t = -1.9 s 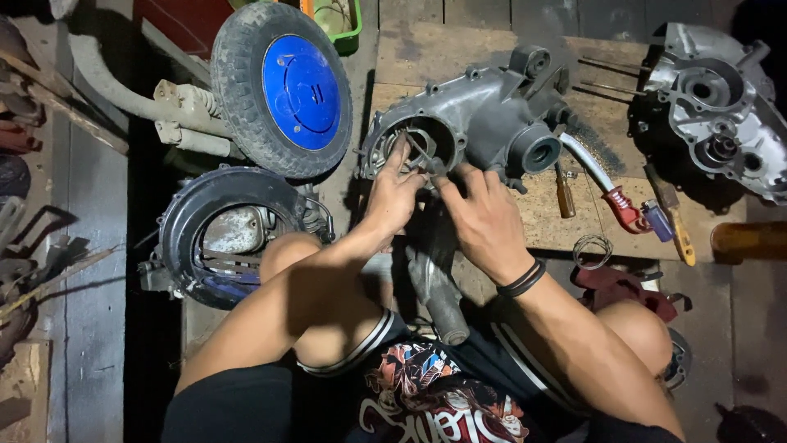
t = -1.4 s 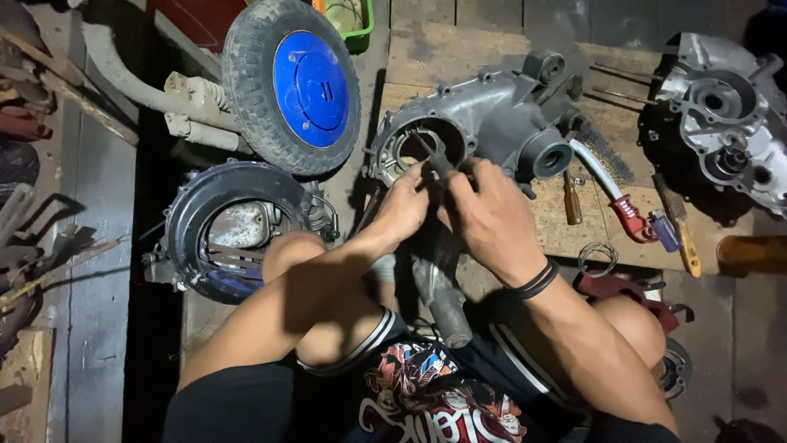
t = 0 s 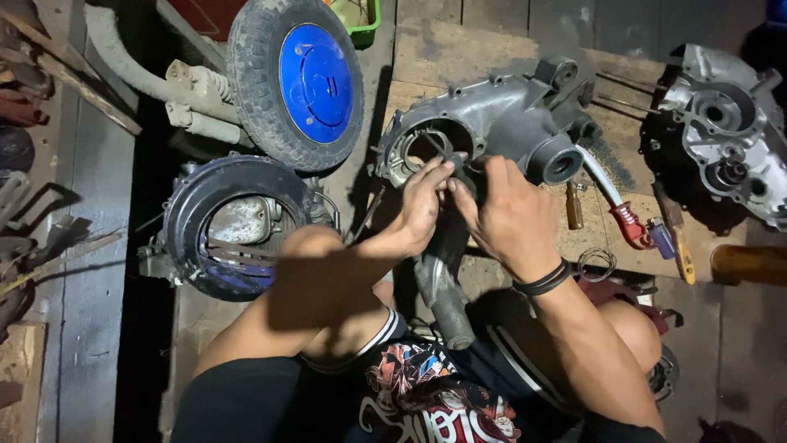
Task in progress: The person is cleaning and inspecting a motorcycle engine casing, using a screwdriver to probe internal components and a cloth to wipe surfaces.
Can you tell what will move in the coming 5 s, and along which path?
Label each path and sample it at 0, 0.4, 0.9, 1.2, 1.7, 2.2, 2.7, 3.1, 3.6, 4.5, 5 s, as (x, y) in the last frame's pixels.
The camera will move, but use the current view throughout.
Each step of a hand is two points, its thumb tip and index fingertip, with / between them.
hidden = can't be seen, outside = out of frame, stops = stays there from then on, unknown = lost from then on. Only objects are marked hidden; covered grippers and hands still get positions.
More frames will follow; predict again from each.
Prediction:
black-handled screwdriver: (459, 165) (455, 165) (458, 165) (456, 166) (456, 167) (456, 167) (455, 170) (447, 170) (449, 170) (450, 175) (530, 173)
left hand: (459, 159)/(464, 154) (456, 156)/(458, 156) (456, 153)/(459, 156) (454, 156)/(450, 153) (451, 154)/(446, 146) (452, 156)/(449, 148) (453, 157)/(446, 151) (450, 161)/(445, 156) (462, 158)/(464, 152) (389, 101)/(376, 98) (431, 95)/(420, 107)
right hand: (455, 190)/(484, 175) (461, 200)/(477, 176) (469, 206)/(476, 175) (461, 184)/(484, 160) (457, 194)/(503, 191) (457, 197)/(502, 186) (452, 202)/(499, 200) (460, 212)/(480, 190) (453, 204)/(480, 183) (456, 198)/(480, 186) (542, 189)/(568, 176)

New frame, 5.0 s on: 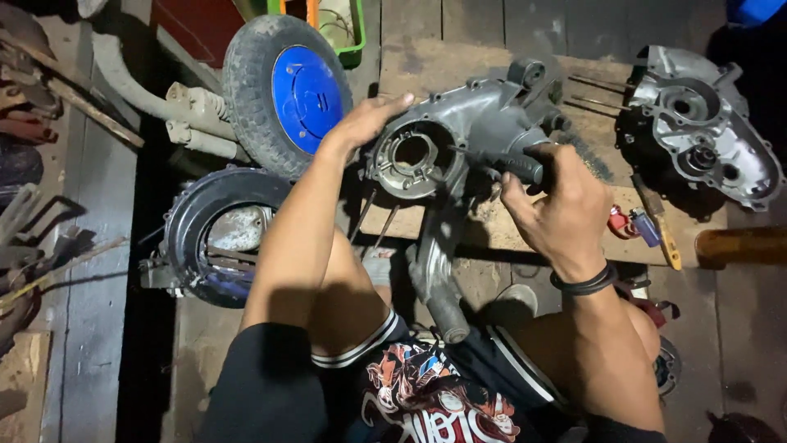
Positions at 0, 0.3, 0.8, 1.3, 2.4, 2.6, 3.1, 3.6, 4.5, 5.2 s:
black-handled screwdriver: (504, 161) (506, 167) (452, 168) (440, 163) (438, 162) (433, 159) (427, 159) (444, 163) (457, 167) (486, 179)
left hand: (411, 98)/(403, 112) (415, 108)/(400, 111) (413, 103)/(396, 118) (416, 105)/(394, 121) (412, 105)/(394, 117) (414, 104)/(395, 116) (415, 106)/(397, 118) (424, 104)/(400, 113) (438, 103)/(409, 113) (437, 101)/(409, 105)
right hand: (517, 175)/(539, 161) (510, 174)/(534, 153) (462, 196)/(485, 180) (453, 194)/(471, 175) (449, 193)/(467, 173) (449, 196)/(457, 169) (448, 187)/(447, 169) (456, 168)/(475, 185) (464, 173)/(476, 175) (498, 196)/(503, 181)

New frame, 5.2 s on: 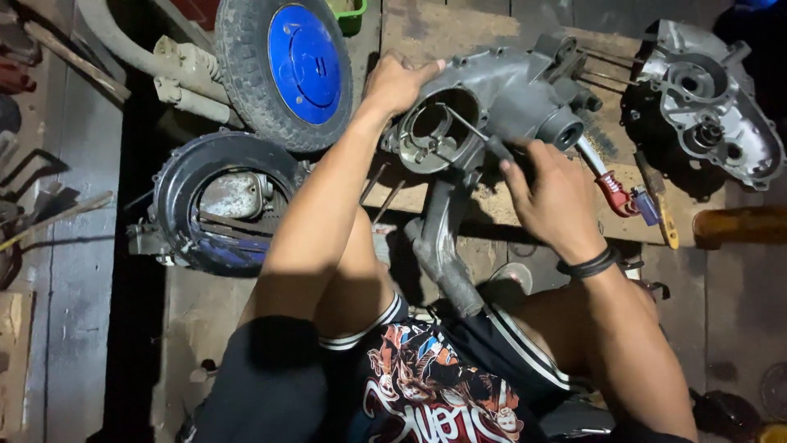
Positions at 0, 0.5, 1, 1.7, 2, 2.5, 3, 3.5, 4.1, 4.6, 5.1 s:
gray engine casing with long swing arm: (497, 111) (515, 121) (514, 119) (520, 117) (516, 117) stops
black-handled screwdriver: (494, 145) (496, 186) (496, 179) (495, 180) (485, 180) (488, 178) (499, 166) (495, 173) (494, 173) (496, 172) (489, 176)
left hand: (445, 64)/(414, 69) (471, 61)/(442, 72) (473, 66)/(448, 58) (483, 67)/(467, 68) (477, 66)/(449, 61) (476, 66)/(462, 69) (475, 68)/(466, 72) (474, 66)/(460, 73) stops
right hand: (506, 163)/(512, 148) (508, 198)/(508, 183) (510, 191)/(510, 177) (507, 186)/(502, 180) (484, 189)/(494, 200) (485, 188)/(506, 199) (511, 180)/(516, 162) (504, 186)/(510, 169) (507, 187)/(509, 169) (508, 186)/(508, 167) (495, 191)/(502, 172)

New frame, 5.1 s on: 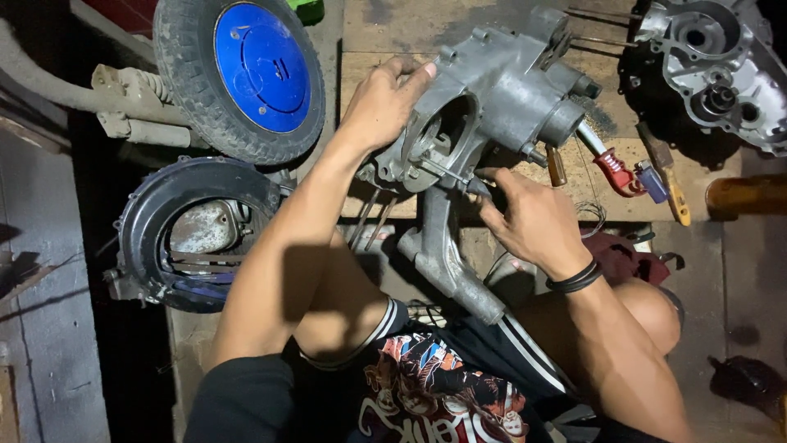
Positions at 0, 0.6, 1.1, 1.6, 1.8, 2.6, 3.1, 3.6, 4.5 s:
black-handled screwdriver: (471, 183) (478, 183) (510, 165) (520, 167) (511, 168) (510, 168) (509, 164) (544, 142) (495, 148)
left hand: (433, 67)/(421, 68) (434, 67)/(421, 67) (432, 68)/(421, 64) (434, 68)/(403, 60) (431, 70)/(396, 60) (434, 70)/(402, 61) (439, 67)/(427, 68) (434, 67)/(421, 63) (438, 66)/(428, 69)
right hand: (478, 200)/(485, 176) (491, 201)/(499, 182) (522, 182)/(528, 159) (530, 181)/(529, 155) (517, 184)/(519, 155) (521, 185)/(521, 156) (547, 200)/(524, 148) (554, 179)/(560, 141) (517, 193)/(504, 144)

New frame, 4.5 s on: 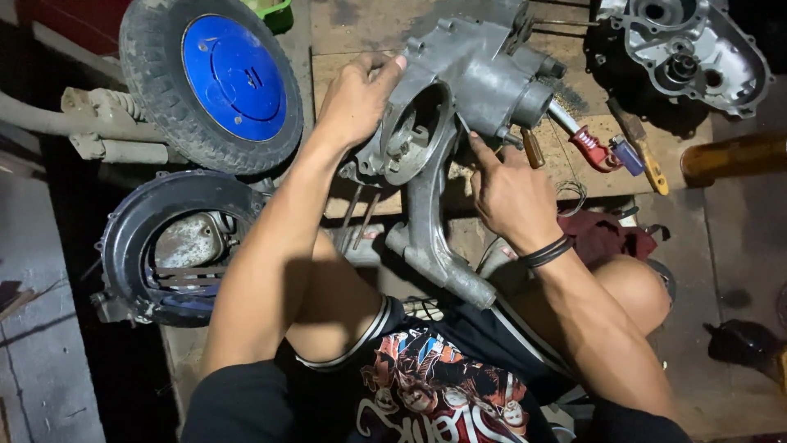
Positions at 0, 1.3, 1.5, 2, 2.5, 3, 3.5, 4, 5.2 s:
right hand: (495, 177)/(478, 130) (478, 166)/(475, 132) (478, 167)/(469, 135) (481, 165)/(471, 133) (478, 168)/(472, 131) (470, 169)/(471, 131) (479, 164)/(468, 134) stops

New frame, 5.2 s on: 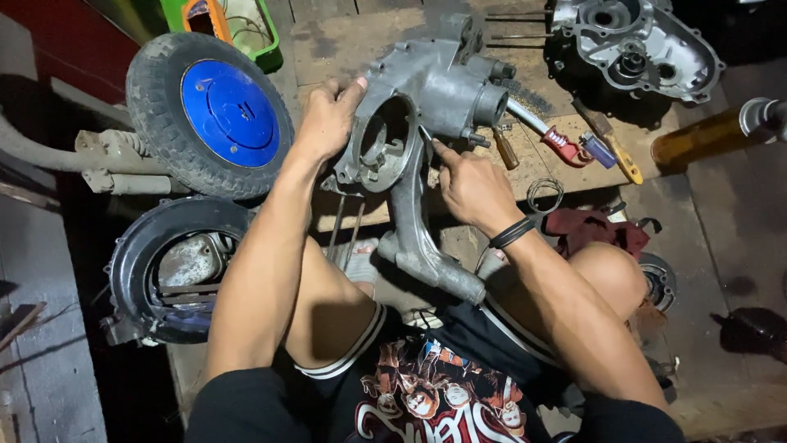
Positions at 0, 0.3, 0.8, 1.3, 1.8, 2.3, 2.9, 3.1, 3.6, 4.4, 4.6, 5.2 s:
black-handled screwdriver: (430, 139) (429, 143) (430, 137) (428, 145) (441, 153) (458, 142) (466, 151) (455, 142) (448, 154) (439, 169) (446, 162) hidden
left hand: (364, 78)/(357, 86) (363, 78)/(363, 91) (364, 80)/(361, 91) (363, 79)/(361, 88) (362, 80)/(350, 79) (359, 81)/(357, 86) (361, 81)/(332, 80) (360, 81)/(334, 81) (362, 83)/(332, 81) (359, 80)/(353, 85) (358, 80)/(334, 80) (350, 82)/(349, 87)
right hand: (448, 166)/(438, 140) (449, 167)/(439, 144) (450, 165)/(441, 138) (446, 171)/(436, 145) (461, 174)/(445, 153) (456, 153)/(468, 160) (473, 143)/(488, 178) (457, 148)/(448, 156) (453, 161)/(432, 127) (433, 181)/(454, 179) (435, 169)/(455, 180) (465, 123)/(517, 106)

